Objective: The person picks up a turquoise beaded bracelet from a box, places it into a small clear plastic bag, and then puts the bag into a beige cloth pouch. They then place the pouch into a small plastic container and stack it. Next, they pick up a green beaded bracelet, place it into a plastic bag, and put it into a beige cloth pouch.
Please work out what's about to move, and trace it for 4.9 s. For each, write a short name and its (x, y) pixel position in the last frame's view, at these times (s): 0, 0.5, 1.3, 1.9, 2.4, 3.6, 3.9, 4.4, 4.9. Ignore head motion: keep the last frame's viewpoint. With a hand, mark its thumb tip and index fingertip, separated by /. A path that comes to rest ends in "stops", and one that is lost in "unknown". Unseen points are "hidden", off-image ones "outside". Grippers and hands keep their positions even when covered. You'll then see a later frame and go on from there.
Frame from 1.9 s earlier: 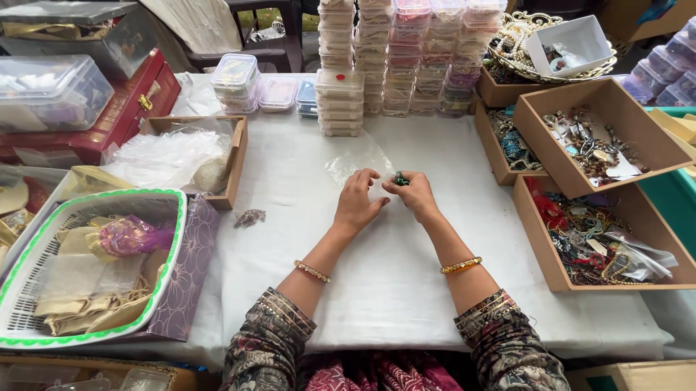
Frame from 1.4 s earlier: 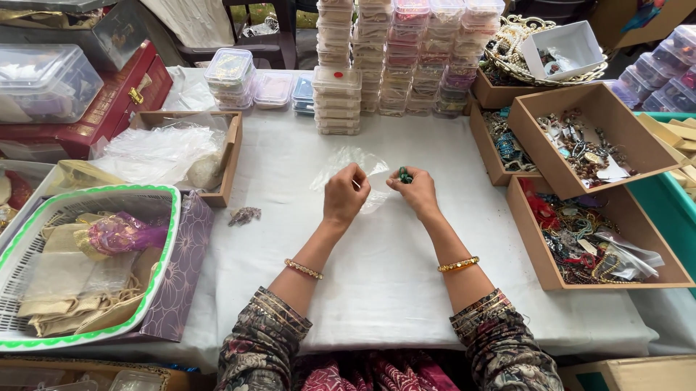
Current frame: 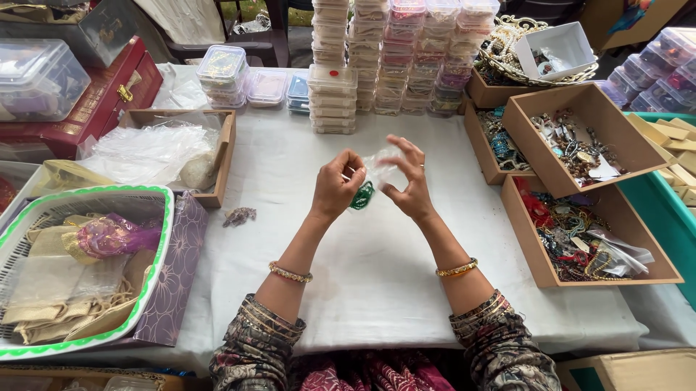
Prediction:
green beaded bracelet: (362, 195) (362, 194) (368, 190) (366, 189) (371, 185) (377, 179) (360, 168) (360, 177) (364, 180)
small clear plastic bag: (370, 177) (370, 175) (364, 161) (356, 157) (356, 151) (366, 181) (360, 168) (362, 179) (366, 182)
left hand: (362, 168)/(358, 169) (356, 162)/(358, 161) (364, 168)/(366, 165) (357, 162)/(356, 160) (364, 170)/(373, 152) (358, 169)/(363, 159) (360, 173)/(350, 150) (362, 170)/(362, 155) (355, 160)/(361, 167)
right hand: (378, 185)/(381, 165) (393, 163)/(391, 165) (357, 194)/(366, 168) (353, 193)/(361, 164) (360, 195)/(357, 179) (372, 184)/(373, 168) (374, 174)/(379, 155) stops

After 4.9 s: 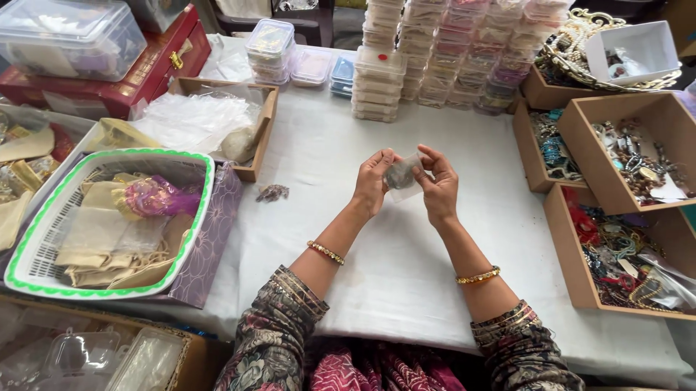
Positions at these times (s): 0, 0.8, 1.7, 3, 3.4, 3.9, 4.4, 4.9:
green beaded bracelet: (399, 174) (403, 173) (409, 172) (431, 169) (466, 162) (430, 165) (420, 170) (416, 166)
small clear plastic bag: (401, 176) (406, 173) (416, 166) (429, 170) (462, 158) (423, 161) (416, 169) (415, 167)
beige cloth drawstring pouch: hidden hidden hidden (171, 198) (406, 179) (407, 204) stops
left hand: (393, 151)/(398, 160) (390, 153)/(394, 161) (405, 158)/(404, 160) (157, 183)/(144, 177) (369, 172)/(377, 176) (415, 172)/(414, 166) (411, 174)/(411, 177) (408, 178)/(405, 159)
right hand: (411, 167)/(418, 148) (421, 160)/(421, 163) (415, 172)/(415, 161) (432, 172)/(438, 154) (463, 160)/(473, 148) (430, 168)/(432, 152) (427, 175)/(435, 156) (418, 185)/(435, 154)

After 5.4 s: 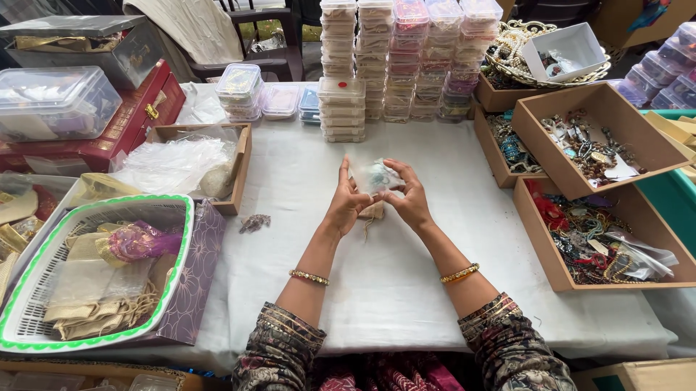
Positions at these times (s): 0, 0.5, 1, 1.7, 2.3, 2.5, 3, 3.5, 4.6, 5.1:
green beaded bracelet: (380, 177) (381, 182) (382, 188) (380, 183) (372, 196) (374, 193) (379, 181) (381, 192) (374, 193) (369, 193)
small clear plastic bag: (375, 177) (352, 174) (371, 159) (362, 160) (363, 167) (367, 166) (381, 151) (388, 161) (379, 170) (369, 188)
left hand: (367, 194)/(350, 157) (349, 168)/(353, 159) (369, 179)/(359, 164) (371, 181)/(367, 177) (368, 177)/(347, 161) (367, 175)/(345, 152) (374, 181)/(364, 154) (377, 187)/(371, 156) (374, 190)/(375, 164) (363, 185)/(365, 178)
right hand: (377, 192)/(382, 161) (381, 186)/(380, 174) (385, 174)/(399, 148) (371, 194)/(373, 180) (368, 197)/(366, 192) (371, 193)/(371, 190) (377, 181)/(381, 184) (393, 174)/(410, 156) (383, 180)/(385, 167) (376, 184)/(377, 172)

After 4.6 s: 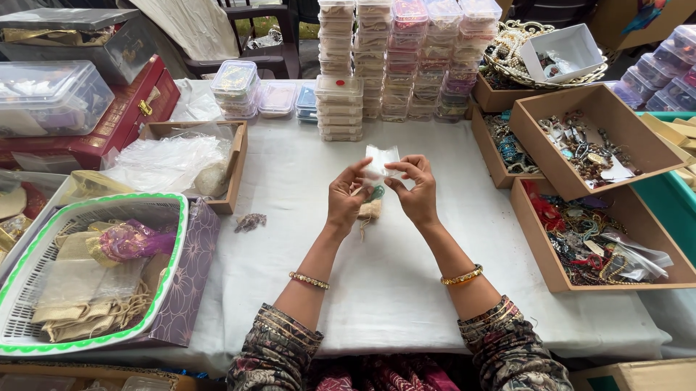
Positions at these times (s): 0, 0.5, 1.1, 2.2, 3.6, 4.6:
green beaded bracelet: (374, 192) (369, 192) (366, 196) (366, 182) (391, 186) (386, 192)
small clear plastic bag: (380, 169) (369, 188) (367, 187) (366, 182) (392, 185) (386, 192)
beige cloth drawstring pouch: (369, 210) (369, 210) (369, 210) (369, 210) (355, 194) (375, 187)
left hand: (374, 189)/(375, 163) (363, 184)/(365, 177) (362, 187)/(358, 184) (364, 195)/(360, 176) (380, 204)/(379, 194) (364, 189)/(362, 182)
right hand: (383, 179)/(385, 166) (376, 184)/(377, 171) (375, 185)/(376, 172) (374, 190)/(375, 187) (399, 185)/(397, 162) (399, 188)/(389, 183)

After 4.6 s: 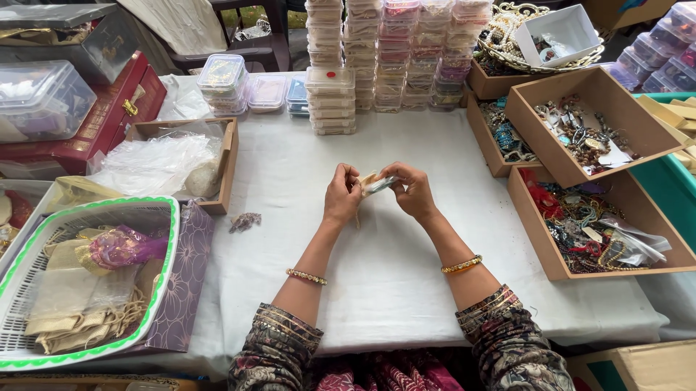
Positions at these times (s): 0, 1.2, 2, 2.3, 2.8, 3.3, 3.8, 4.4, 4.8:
green beaded bracelet: (380, 186) (378, 187) (374, 190) (380, 191) (373, 189) (358, 205) (359, 207) (374, 189) (371, 191)
small clear plastic bag: (380, 186) (378, 186) (374, 189) (380, 191) (373, 189) (358, 205) (359, 207) (374, 187) (371, 190)
beige cloth drawstring pouch: (367, 182) (363, 187) (365, 189) (368, 191) (355, 197) (348, 218) (335, 232) hidden hidden
left hand: (357, 184)/(355, 176) (362, 176)/(360, 176) (367, 180)/(367, 179) (369, 181)/(369, 180) (367, 214)/(369, 164) (370, 226)/(379, 172) (370, 226)/(369, 158) (371, 201)/(360, 158) (370, 187)/(367, 155)
right hand: (393, 182)/(382, 177) (389, 185)/(375, 178) (382, 184)/(373, 183) (383, 184)/(378, 173) (374, 186)/(371, 179) (365, 200)/(362, 201) (364, 206)/(361, 203) (374, 180)/(377, 176) (370, 182)/(375, 180)

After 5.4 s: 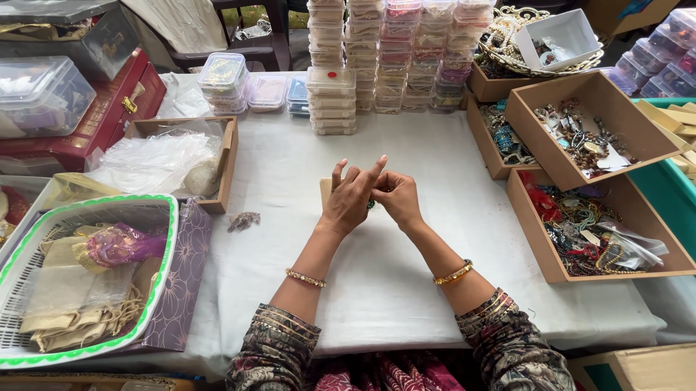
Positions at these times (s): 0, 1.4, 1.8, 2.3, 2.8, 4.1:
green beaded bracelet: (371, 201) (367, 195) (355, 175) (365, 166) (368, 173) hidden
small clear plastic bag: (371, 201) (367, 195) (355, 173) (365, 161) (367, 170) hidden
beige cloth drawstring pouch: (329, 192) (363, 204) (355, 197) (363, 195) (365, 202) (367, 207)
left hand: (366, 189)/(382, 157) (359, 179)/(359, 181) (334, 164)/(339, 166) (351, 168)/(351, 152) (352, 168)/(355, 166) (365, 178)/(361, 182)
right hand: (368, 188)/(373, 191) (369, 187)/(373, 185) (363, 187)/(371, 170) (376, 177)/(378, 159) (376, 181)/(379, 181) (374, 185)/(381, 186)

